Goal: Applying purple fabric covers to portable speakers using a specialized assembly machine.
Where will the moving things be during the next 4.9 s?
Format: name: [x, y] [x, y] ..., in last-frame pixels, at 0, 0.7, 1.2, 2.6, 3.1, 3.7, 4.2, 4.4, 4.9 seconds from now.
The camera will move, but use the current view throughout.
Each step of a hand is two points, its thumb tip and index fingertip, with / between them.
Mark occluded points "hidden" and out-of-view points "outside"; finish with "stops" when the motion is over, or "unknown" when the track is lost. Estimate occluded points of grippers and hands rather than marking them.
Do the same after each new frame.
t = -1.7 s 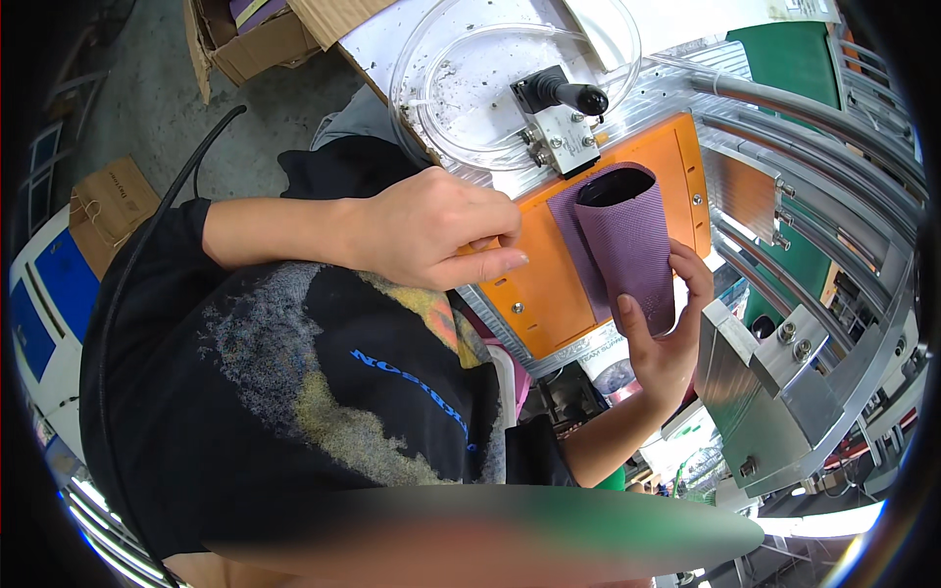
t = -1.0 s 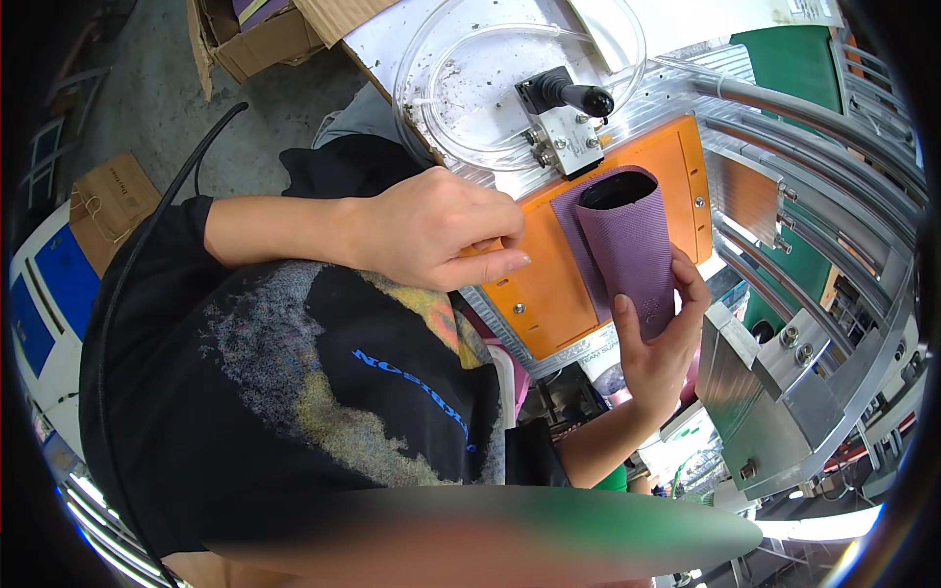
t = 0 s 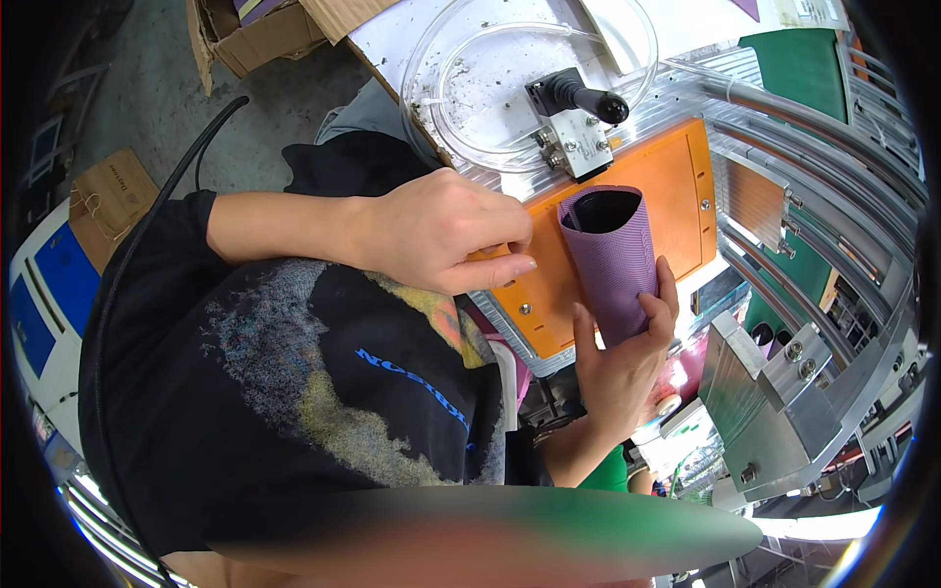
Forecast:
purple fabric-covered speaker shell: [612, 265] [603, 270] [574, 370] [530, 316] [530, 335] [529, 329] [529, 353] [535, 357] [586, 314]
right hand: [591, 305]/[649, 292] [587, 318]/[640, 305] [576, 349]/[601, 315] [519, 388]/[601, 318] [612, 417]/[676, 347] [548, 405]/[617, 314] [552, 400]/[649, 324] [594, 422]/[676, 358] [528, 355]/[622, 314]

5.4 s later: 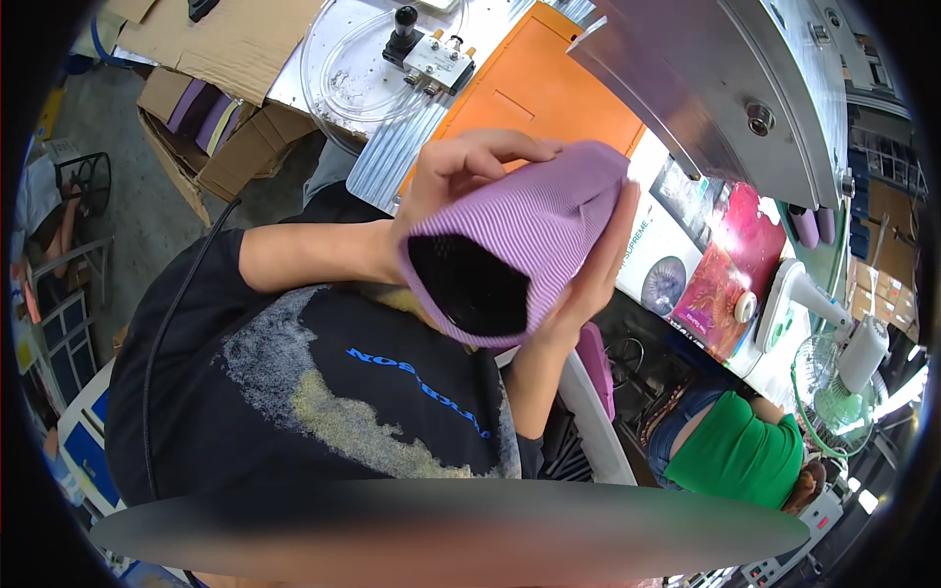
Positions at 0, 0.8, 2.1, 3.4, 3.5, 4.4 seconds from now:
purple fabric-covered speaker shell: [515, 243] [526, 259] [570, 309] [532, 268] [530, 249] [508, 261]
left hand: [532, 252]/[499, 174] [533, 276]/[539, 210] [534, 307]/[603, 220] [532, 266]/[541, 206] [521, 282]/[542, 185] [529, 166]/[586, 254]
right hand: [541, 285]/[620, 192] [512, 404]/[575, 277] [554, 251]/[604, 231] [591, 358]/[697, 243] [602, 334]/[700, 220] [621, 274]/[663, 189]

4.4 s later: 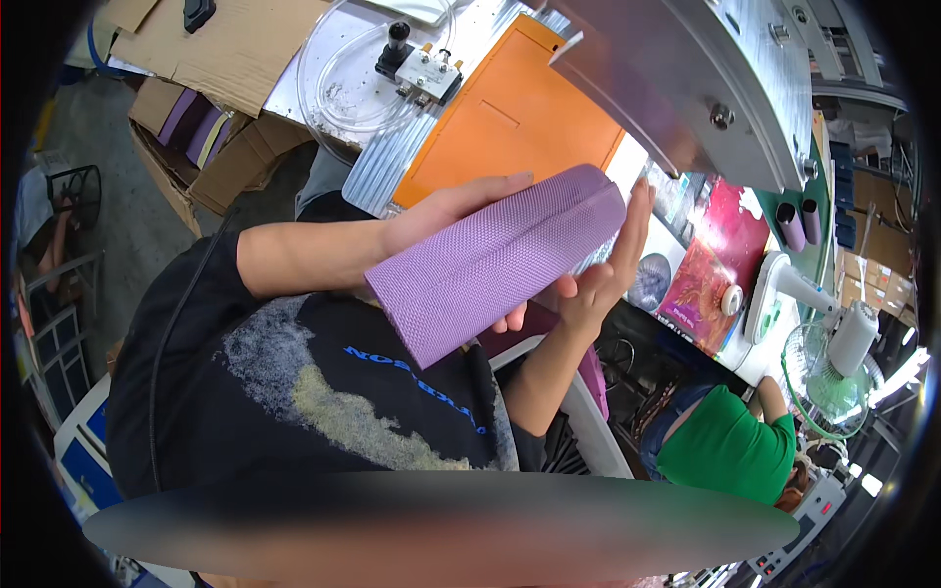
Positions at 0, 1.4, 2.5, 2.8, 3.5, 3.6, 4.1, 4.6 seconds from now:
purple fabric-covered speaker shell: [497, 262] [481, 246] [526, 174] [547, 204] [618, 174] [609, 146] [608, 115] [595, 104]
left hand: [513, 171]/[571, 251] [505, 265]/[539, 199] [536, 183]/[546, 105] [564, 221]/[586, 153] [480, 114]/[503, 100] [474, 153]/[495, 114] [471, 206]/[483, 181] [471, 219]/[481, 193]
right hand: [605, 268]/[642, 187] [527, 272]/[614, 224] [583, 259]/[637, 215] [550, 267]/[606, 210] [611, 205]/[672, 183] [602, 177]/[669, 159] [598, 148]/[658, 145] [598, 140]/[652, 111]

